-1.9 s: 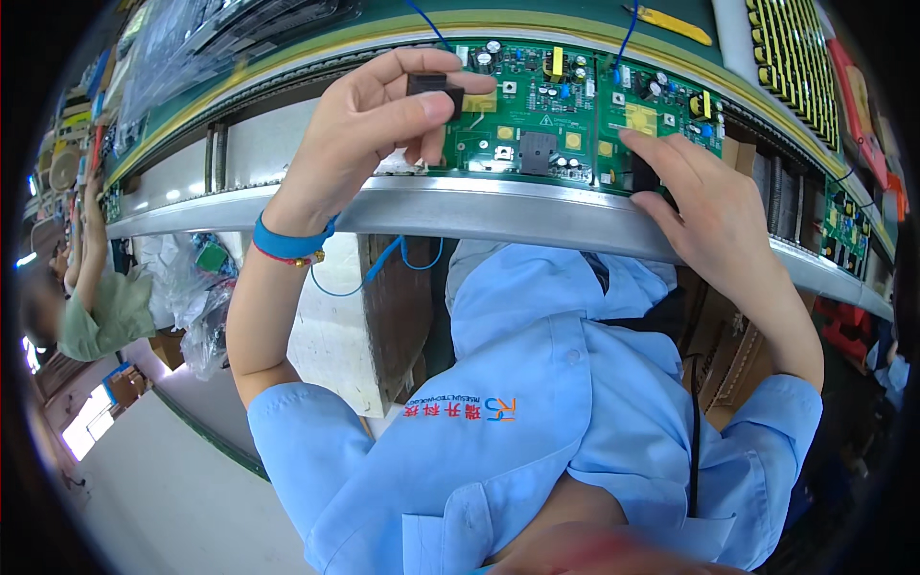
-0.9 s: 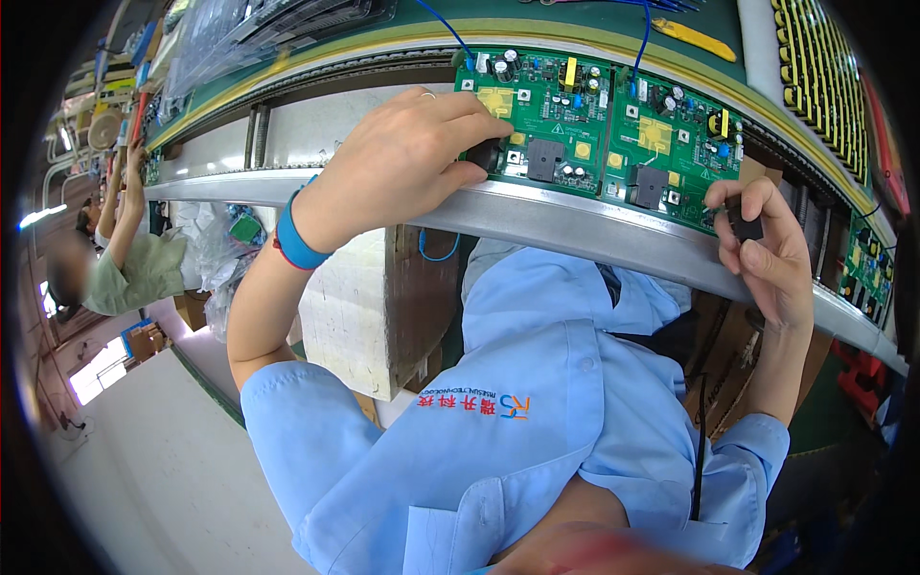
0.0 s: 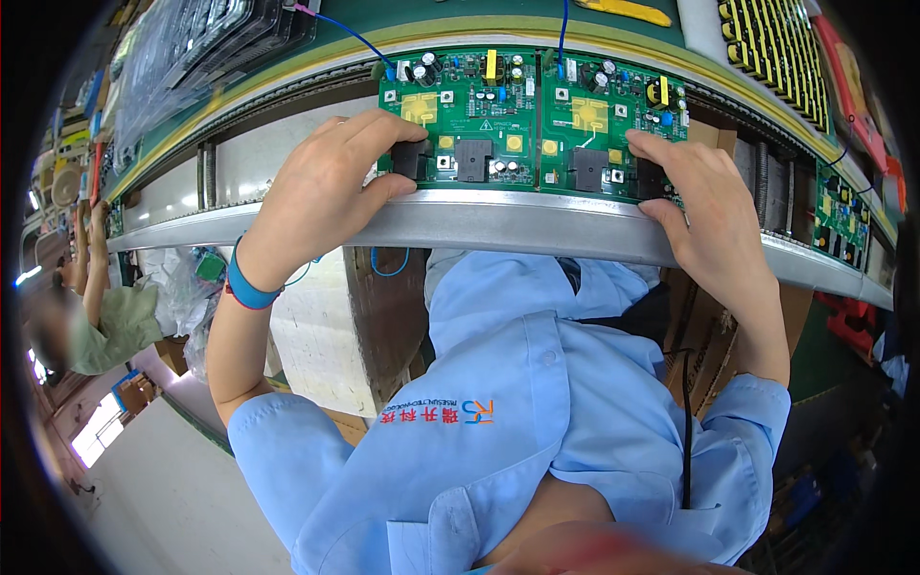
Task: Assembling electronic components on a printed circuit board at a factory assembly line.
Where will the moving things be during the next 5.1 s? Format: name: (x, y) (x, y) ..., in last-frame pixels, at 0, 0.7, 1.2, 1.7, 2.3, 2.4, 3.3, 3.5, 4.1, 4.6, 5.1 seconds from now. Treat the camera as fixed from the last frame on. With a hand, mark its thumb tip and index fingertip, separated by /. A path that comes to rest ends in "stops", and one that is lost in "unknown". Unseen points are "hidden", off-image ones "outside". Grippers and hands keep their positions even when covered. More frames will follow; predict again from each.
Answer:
green circuit board panel: (538, 121) (538, 121) (538, 121) (538, 121) (538, 121) (538, 121) (538, 121) (538, 121) (588, 119) (697, 145) (699, 141)
black cube relay: (408, 158) (408, 158) (407, 158) (407, 159) (409, 159) (410, 160) (410, 162) (411, 163) (460, 164) (534, 166) (605, 172)
right hand: (660, 202)/(638, 138) (715, 176)/(706, 150) (696, 184)/(684, 154) (666, 182)/(646, 144) (628, 194)/(596, 150) (616, 201)/(584, 162) (553, 277)/(507, 251) (547, 271)/(511, 251) (539, 275)/(511, 257) (532, 273)/(507, 261) (523, 238)/(490, 218)

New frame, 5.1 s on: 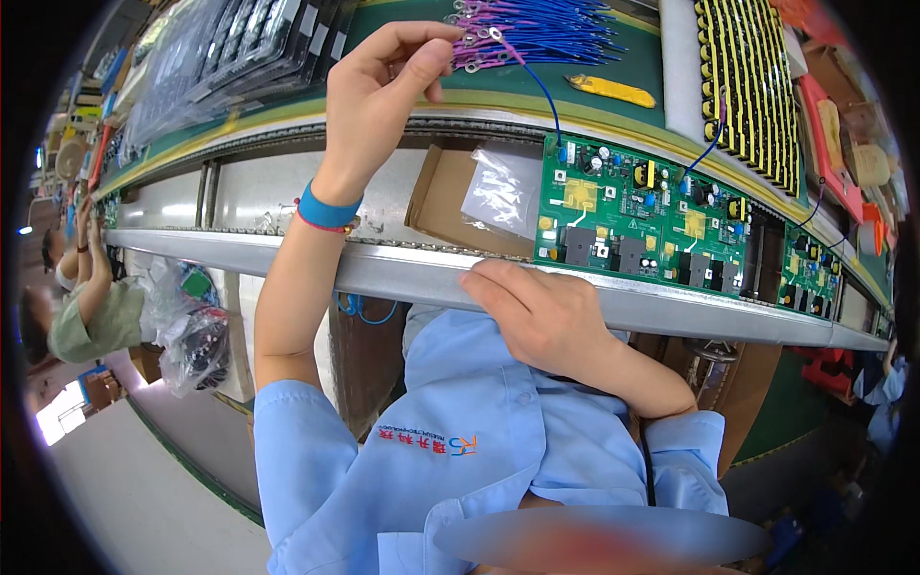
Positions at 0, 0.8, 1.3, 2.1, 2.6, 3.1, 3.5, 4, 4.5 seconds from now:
green circuit board panel: (667, 218) (681, 224) (761, 251) (822, 272) (838, 307) (834, 286) stops
green circuit board panel: hidden (137, 223) (137, 223) (178, 188) (205, 182) (343, 181) (523, 191) (565, 199) (565, 199)
left hand: (450, 53)/(461, 37) (477, 85)/(494, 72) (348, 93)/(355, 74) (152, 223)/(142, 220) (170, 227)/(158, 214) (259, 234)/(260, 206) (415, 270)/(430, 229) (462, 147)/(481, 122) (414, 43)/(423, 31)
right hand: (501, 301)/(473, 281) (583, 292)/(569, 251) (695, 281)/(673, 244) (781, 280)/(776, 267) (783, 219)/(784, 197) (762, 91)/(757, 73) (755, 99)/(749, 87) (752, 106)/(750, 97) (755, 118)/(751, 104)

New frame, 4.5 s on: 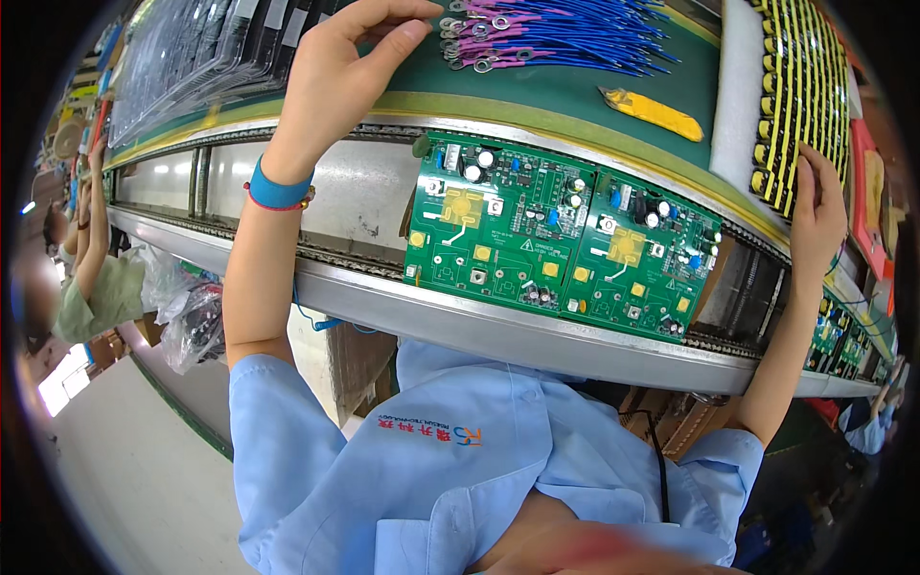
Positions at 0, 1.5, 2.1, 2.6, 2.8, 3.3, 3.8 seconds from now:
left hand: (413, 28)/(426, 11) (427, 20)/(417, 6) (430, 14)/outside (435, 12)/outside (432, 16)/outside (433, 15)/outside (422, 28)/outside
right hand: (807, 163)/(805, 145) (810, 179)/(810, 138) (804, 166)/(808, 131) (802, 164)/(811, 132) (802, 163)/(810, 130) (802, 166)/(810, 135) (817, 180)/(818, 140)

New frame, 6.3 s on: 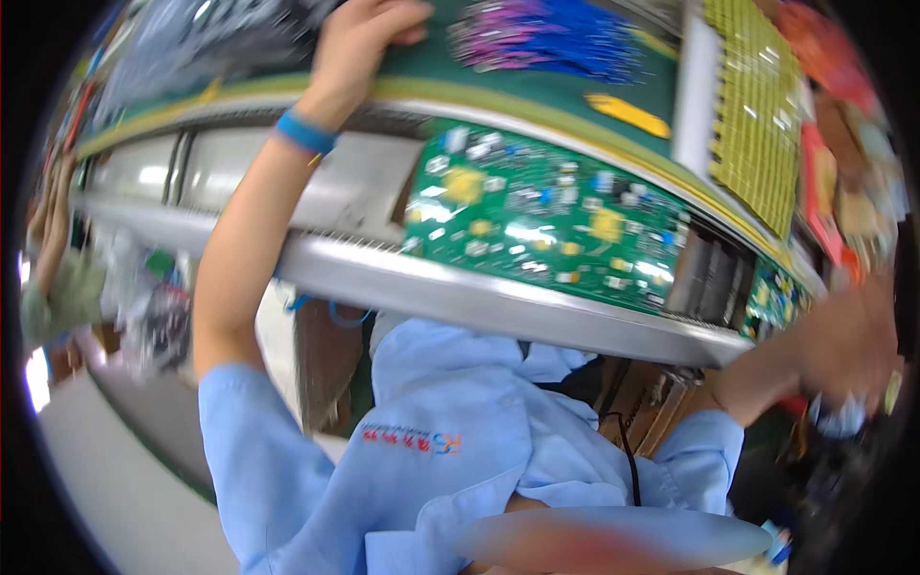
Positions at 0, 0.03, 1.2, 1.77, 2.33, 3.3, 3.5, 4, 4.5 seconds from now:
black thermos bottle: hidden hidden (731, 564) (759, 537) (873, 156) (827, 137) (826, 119) (857, 137) (857, 137)
left hand: (422, 8)/outside (423, 6)/outside outside (379, 11)/outside (381, 25)/(384, 13) (384, 27)/(394, 15) (380, 38)/(388, 28) (404, 20)/(414, 9) (441, 17)/(455, 11)
right hand: (849, 289)/(889, 251) (849, 289)/(889, 251) (736, 540)/(721, 566) (751, 509)/(774, 522) unknown

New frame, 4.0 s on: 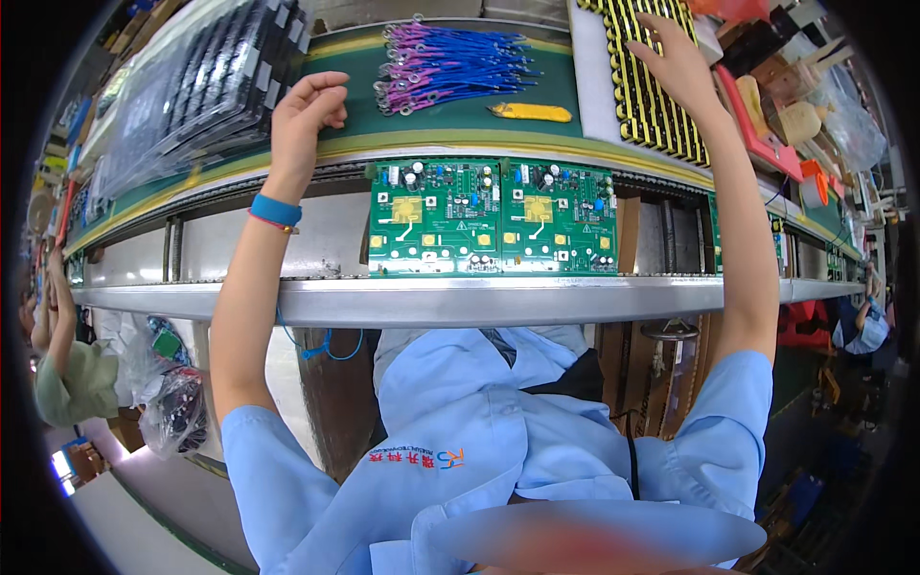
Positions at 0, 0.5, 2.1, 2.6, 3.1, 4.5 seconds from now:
blue wire with ring terminal: hidden hidden (511, 125) (531, 166) hidden (509, 122)
blue wire with ring terminal: hidden hidden (509, 110) hidden hidden (380, 166)
left hand: (338, 90)/(344, 79) (364, 81)/(376, 73) (507, 125)/(506, 111) (521, 155)/(512, 150) (522, 161)/(514, 150) (368, 161)/(369, 154)
right hand: (632, 42)/(639, 13) (594, 9)/outside unknown

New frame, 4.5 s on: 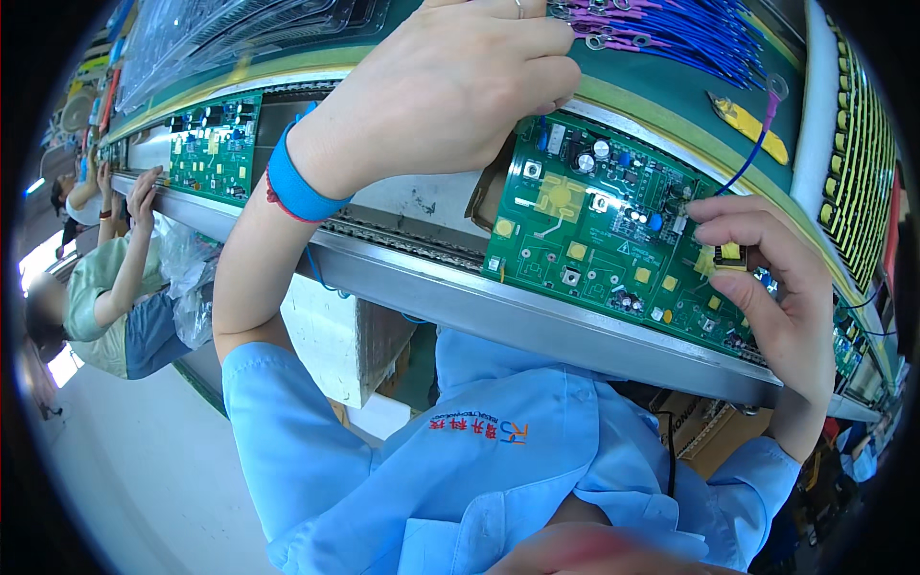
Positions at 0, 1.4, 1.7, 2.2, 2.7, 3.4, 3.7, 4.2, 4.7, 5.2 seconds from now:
blue wire with ring terminal: (543, 118) hidden outside hidden hidden hidden hidden (414, 56) (435, 56) (462, 56)
small yellow and black transformer: (730, 254) (666, 190) stops
left hand: (525, 101)/(530, 94) (452, 77)/(479, 39) (495, 73)/(542, 21) (502, 56)/outside (516, 79)/(562, 35) (523, 79)/(560, 42) (534, 88)/(560, 48) (511, 107)/(563, 63) (503, 96)/(538, 41) (497, 90)/(530, 24)
right hand: (726, 281)/(713, 238) (687, 218)/(654, 135) (831, 125)/(811, 24) (672, 3)/(661, 4) outside (702, 54)/(707, 63) (724, 33)/(730, 40) (733, 27)/(737, 28) (704, 2)/outside outside

